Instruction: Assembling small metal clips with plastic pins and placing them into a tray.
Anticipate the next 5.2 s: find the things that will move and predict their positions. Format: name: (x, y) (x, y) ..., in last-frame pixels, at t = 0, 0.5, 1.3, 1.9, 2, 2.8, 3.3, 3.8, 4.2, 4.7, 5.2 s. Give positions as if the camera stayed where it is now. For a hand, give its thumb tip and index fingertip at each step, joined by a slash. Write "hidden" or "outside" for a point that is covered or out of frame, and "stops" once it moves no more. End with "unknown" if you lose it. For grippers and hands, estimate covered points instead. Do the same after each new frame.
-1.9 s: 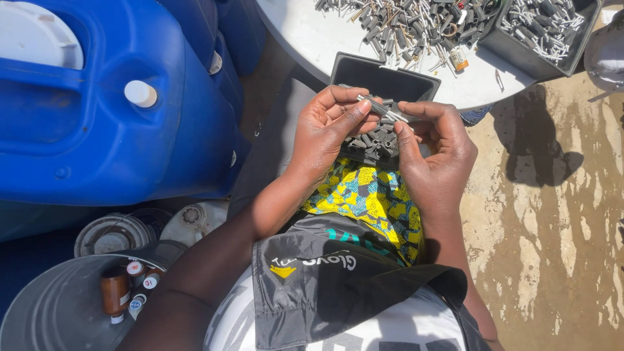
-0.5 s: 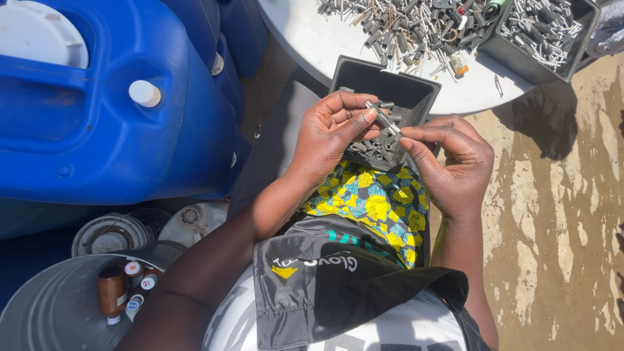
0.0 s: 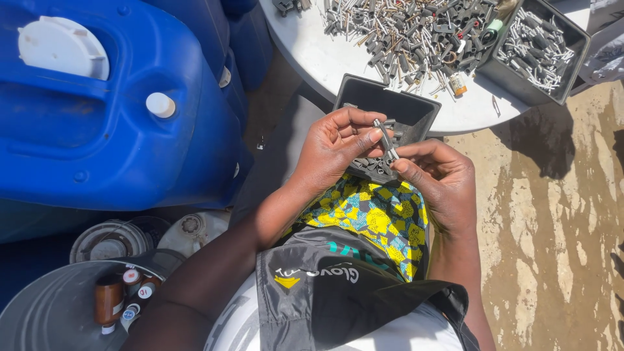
dark grey sleeve with white pins through it: (386, 140) (381, 149) (499, 84) hidden hidden hidden hidden hidden hidden hidden hidden
small bunch of white pins: hidden hidden hidden hidden hidden hidden hidden (452, 24) (487, 115) (469, 131) (453, 145)
left hand: (377, 132)/(379, 119) (374, 142)/(377, 129) (386, 136)/(386, 121) (357, 136)/(362, 130) (352, 133)/(357, 128) (350, 136)/(355, 130) (350, 136)/(356, 131) (342, 132)/(347, 126) (330, 130)/(334, 118) (362, 141)/(365, 129) (361, 137)/(373, 133)
right hand: (396, 166)/(402, 153) (390, 169)/(395, 162) (493, 92)/(506, 86) (419, 46)/(424, 45) (419, 51)/(427, 49) (435, 39)/(428, 35) (399, 49)/(397, 34) (472, 8)/(464, 7) (496, 122)/(493, 105) (442, 177)/(430, 165) (454, 153)/(443, 137)

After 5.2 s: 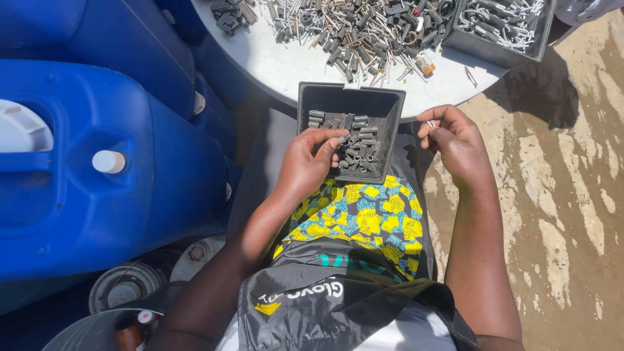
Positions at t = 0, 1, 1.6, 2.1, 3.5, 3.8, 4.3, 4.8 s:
small dark grey sleeve: (342, 139) (336, 152) (335, 150) (337, 147) (329, 143) (326, 141) (329, 141) (333, 147)
small bunch of white pins: (431, 125) (423, 68) (457, 74) (435, 108) (344, 150) (348, 148) (343, 148) (339, 153)
left hand: (331, 141)/(343, 133) (333, 157)/(335, 148) (330, 153)/(334, 144) (328, 148)/(333, 139) (320, 147)/(324, 132) (316, 145)/(320, 129) (319, 146)/(323, 131) (326, 151)/(328, 137)
right hand: (434, 132)/(419, 118) (420, 77)/(421, 66) (449, 89)/(446, 87) (439, 118)/(432, 111) (349, 153)/(355, 134) (353, 154)/(358, 138) (356, 160)/(360, 149) (338, 163)/(343, 157)

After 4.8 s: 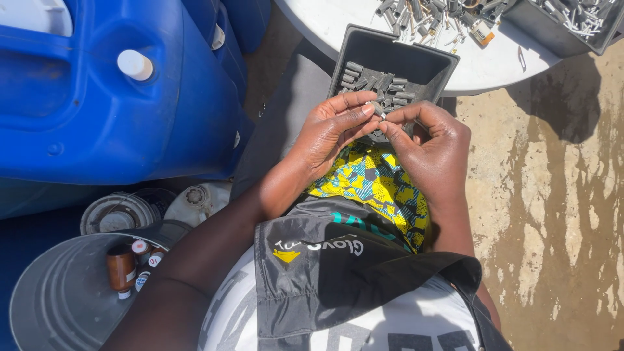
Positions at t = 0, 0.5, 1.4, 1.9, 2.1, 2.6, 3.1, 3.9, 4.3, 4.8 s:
right hand: (382, 125)/(389, 119) (434, 125)/(423, 106) (403, 133)/(401, 128) (434, 121)/(428, 103) (417, 117)/(418, 104) (398, 124)/(396, 117) (400, 125)/(394, 118) (386, 125)/(392, 112) (405, 131)/(403, 125) (388, 139)/(397, 119)

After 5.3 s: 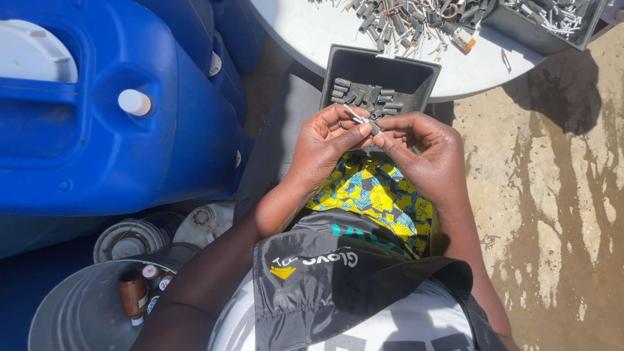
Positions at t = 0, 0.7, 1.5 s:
right hand: (376, 140)/(378, 125) (548, 55)/(553, 48) (445, 13)/(440, 10)

